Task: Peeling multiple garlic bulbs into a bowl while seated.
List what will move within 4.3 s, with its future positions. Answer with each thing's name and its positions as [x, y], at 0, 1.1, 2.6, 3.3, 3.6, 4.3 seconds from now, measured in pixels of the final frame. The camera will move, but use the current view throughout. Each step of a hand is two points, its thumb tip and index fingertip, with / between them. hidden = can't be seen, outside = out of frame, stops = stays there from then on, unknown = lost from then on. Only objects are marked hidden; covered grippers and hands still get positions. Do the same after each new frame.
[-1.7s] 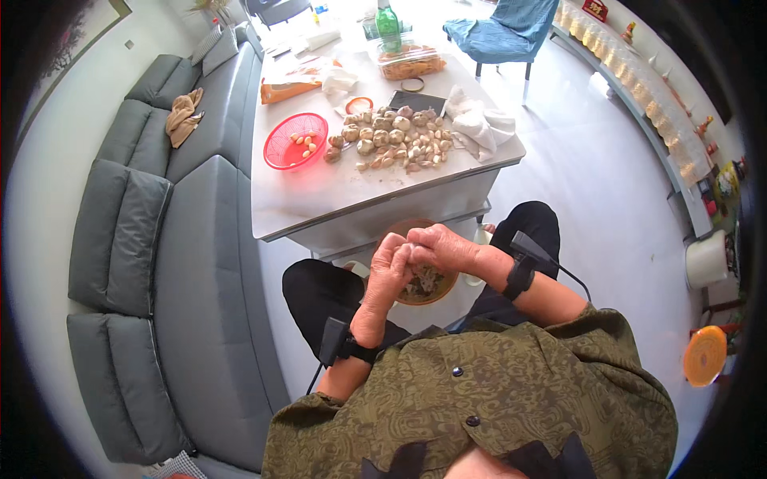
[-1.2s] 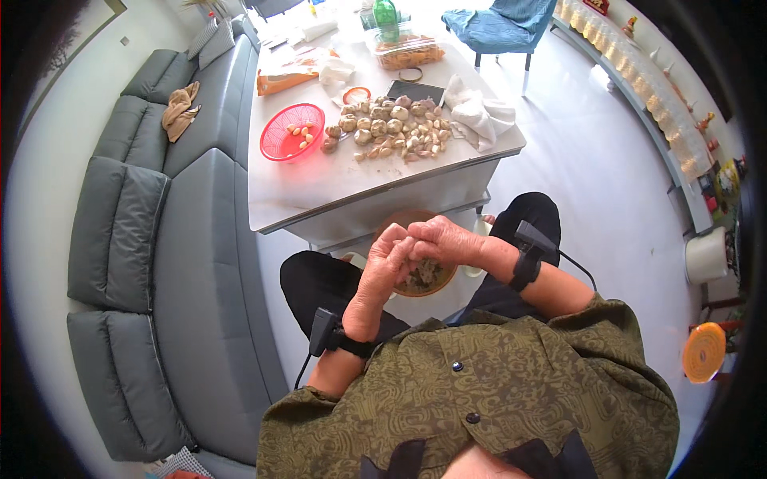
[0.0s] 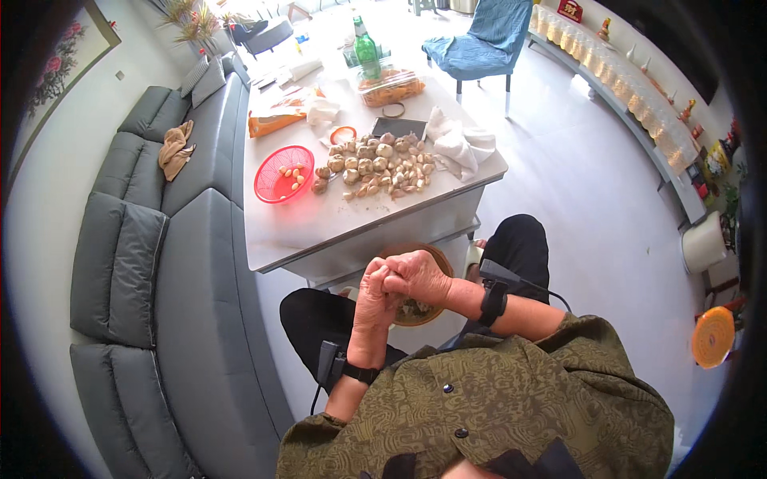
left hand: [387, 266]/[392, 273] [390, 264]/[393, 273] [385, 276]/[391, 273] [397, 279]/[398, 283] stops
right hand: [382, 283]/[392, 275] [392, 280]/[399, 272] [399, 276]/[403, 274] [399, 281]/[406, 277] stops

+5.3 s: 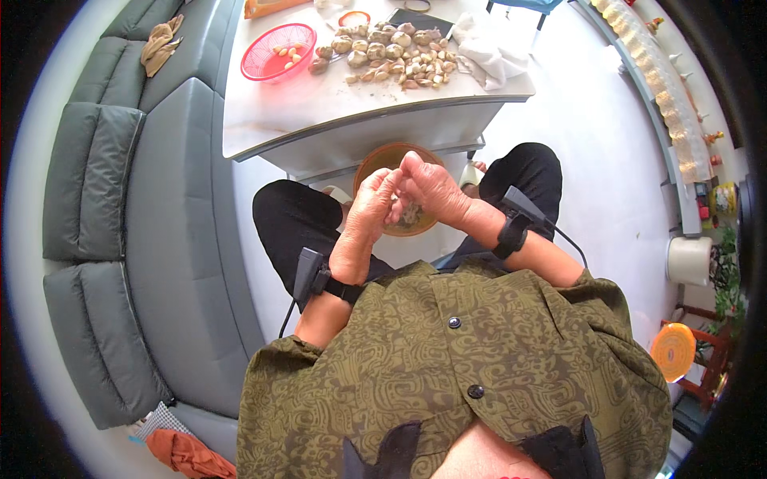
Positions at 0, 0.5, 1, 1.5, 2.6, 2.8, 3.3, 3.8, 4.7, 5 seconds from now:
garlic bulb: [393, 50] [393, 50] [393, 50] [393, 50] [393, 50] [393, 50] [393, 50] [396, 39] [382, 154] [398, 167]
left hand: [395, 169]/[401, 180] [392, 167]/[396, 173] [397, 167]/[396, 170] [394, 187]/[398, 181] [396, 158]/[395, 164] [391, 161]/[395, 168] [391, 177]/[398, 183] [379, 176]/[386, 182] [388, 157]/[394, 162] [388, 160]/[399, 160]
right hand: [400, 179]/[407, 173] [401, 163]/[406, 161] [401, 175]/[401, 172] [446, 117]/[439, 109] [404, 168]/[401, 162] [408, 165]/[407, 161] [429, 55]/[428, 53] [398, 56]/[399, 51] [392, 172]/[388, 155] [397, 178]/[392, 161]

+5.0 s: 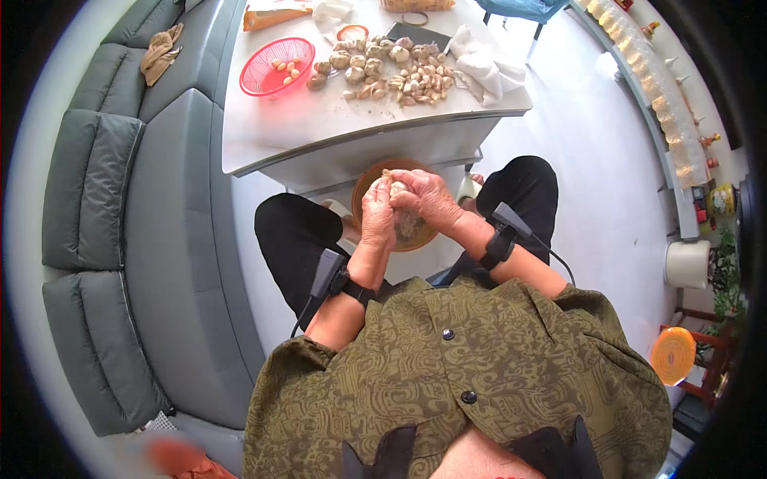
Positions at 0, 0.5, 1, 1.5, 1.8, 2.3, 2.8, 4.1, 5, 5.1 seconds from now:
garlic bulb: [395, 187] [398, 190] [405, 193] [392, 185] [394, 193] [399, 190] [404, 187] [402, 210] [394, 188] [396, 189]
left hand: [386, 178]/[397, 178] [405, 191]/[406, 188] [411, 190]/[415, 179] [393, 181]/[400, 176] [393, 185]/[407, 209] [396, 187]/[412, 210] [396, 186]/[400, 185] [409, 215]/[400, 204] [388, 192]/[385, 181] [387, 192]/[384, 182]
right hand: [395, 197]/[389, 180] [399, 190]/[399, 189] [406, 181]/[405, 185] [412, 191]/[411, 176] [401, 212]/[400, 196] [398, 196]/[409, 192] [401, 193]/[400, 182] [410, 212]/[403, 211] [412, 186]/[397, 185] [414, 185]/[400, 183]

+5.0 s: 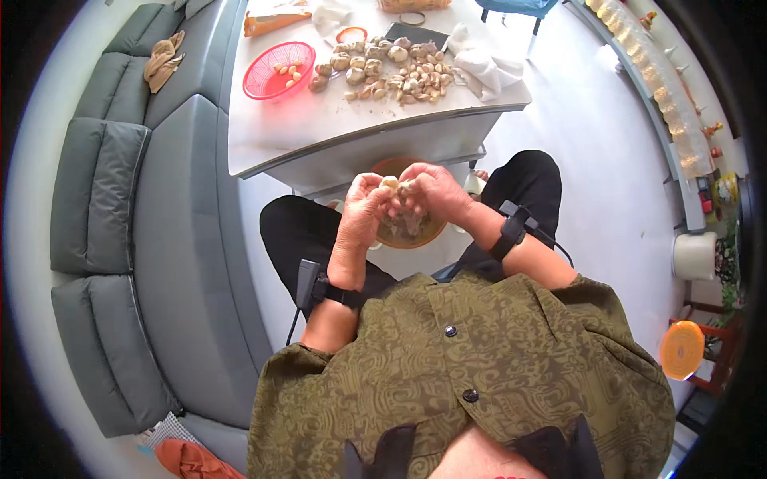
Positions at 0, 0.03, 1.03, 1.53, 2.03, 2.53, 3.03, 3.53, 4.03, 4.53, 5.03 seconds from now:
garlic bulb: [395, 184] [397, 185] [399, 187] [396, 169] [397, 162] [402, 175] [395, 181] [403, 179] [390, 179] [404, 184] [396, 181]
left hand: [390, 188]/[387, 178] [389, 188]/[385, 179] [398, 185]/[401, 181] [396, 170]/[396, 162] [381, 160]/[388, 158] [394, 171]/[398, 168] [400, 179]/[399, 182] [394, 178]/[394, 182] [382, 177]/[385, 174] [395, 180]/[397, 179] [387, 177]/[393, 174]
right hand: [414, 182]/[399, 182] [415, 181]/[402, 180] [399, 185]/[404, 182] [399, 165]/[400, 165] [405, 156]/[400, 159] [406, 161]/[405, 169] [402, 175]/[407, 178] [410, 170]/[405, 173] [410, 171]/[404, 171] [407, 176]/[404, 182] [413, 178]/[414, 180]

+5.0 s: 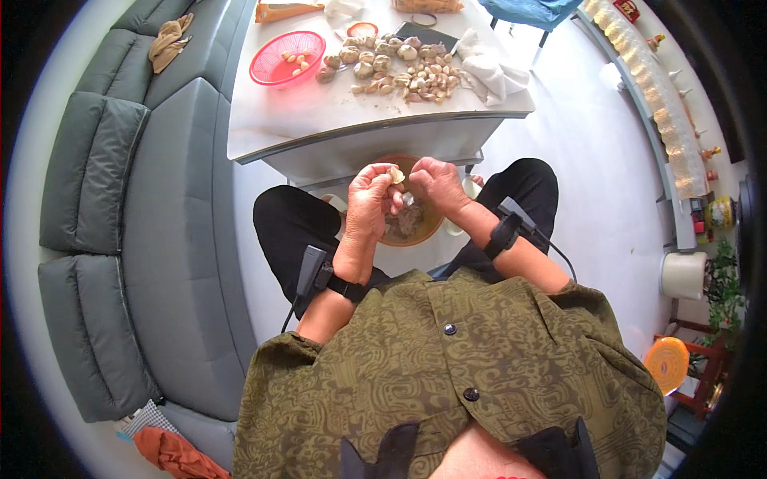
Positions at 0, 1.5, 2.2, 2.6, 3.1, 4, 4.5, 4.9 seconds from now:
garlic bulb: [397, 176] [407, 180] [412, 187] [414, 191] [410, 183] [395, 184] [403, 189] hidden
left hand: [388, 171]/[394, 169] [402, 177]/[412, 190] [420, 194]/[419, 201] [417, 212]/[419, 191] [416, 198]/[411, 180] [402, 187]/[404, 181] [410, 196]/[406, 193] [409, 191]/[407, 186]
right hand: [413, 175]/[413, 177] [407, 180]/[406, 181] [410, 178]/[417, 181] [414, 180]/[418, 188] [413, 167]/[410, 174] [403, 190]/[410, 184] [405, 186]/[411, 190] [411, 169]/[409, 173]

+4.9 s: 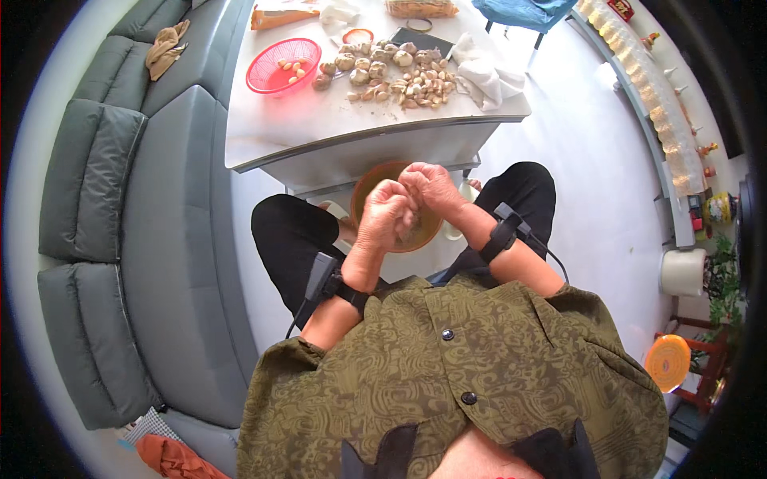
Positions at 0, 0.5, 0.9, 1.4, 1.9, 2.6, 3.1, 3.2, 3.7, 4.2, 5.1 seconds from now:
garlic bulb: hidden hidden hidden [398, 193] [394, 204] [393, 209] [410, 200] [413, 199] [411, 190] [399, 192] [402, 189]
left hand: [407, 197]/[404, 193] [396, 185]/[394, 192] [401, 188]/[396, 198] [392, 179]/[389, 188] [394, 179]/[391, 186] [388, 178]/[398, 190] [383, 180]/[391, 182] [381, 180]/[391, 184] [418, 205]/[409, 194] [388, 184]/[389, 186] [401, 188]/[400, 179]
right hand: [408, 175]/[406, 180] [398, 193]/[406, 186] [398, 200]/[405, 198] [402, 184]/[402, 187] [396, 201]/[393, 198] [402, 211]/[399, 211] [413, 189]/[407, 189] [413, 181]/[405, 184] [418, 165]/[397, 174] [416, 177]/[413, 180] [407, 186]/[405, 189]

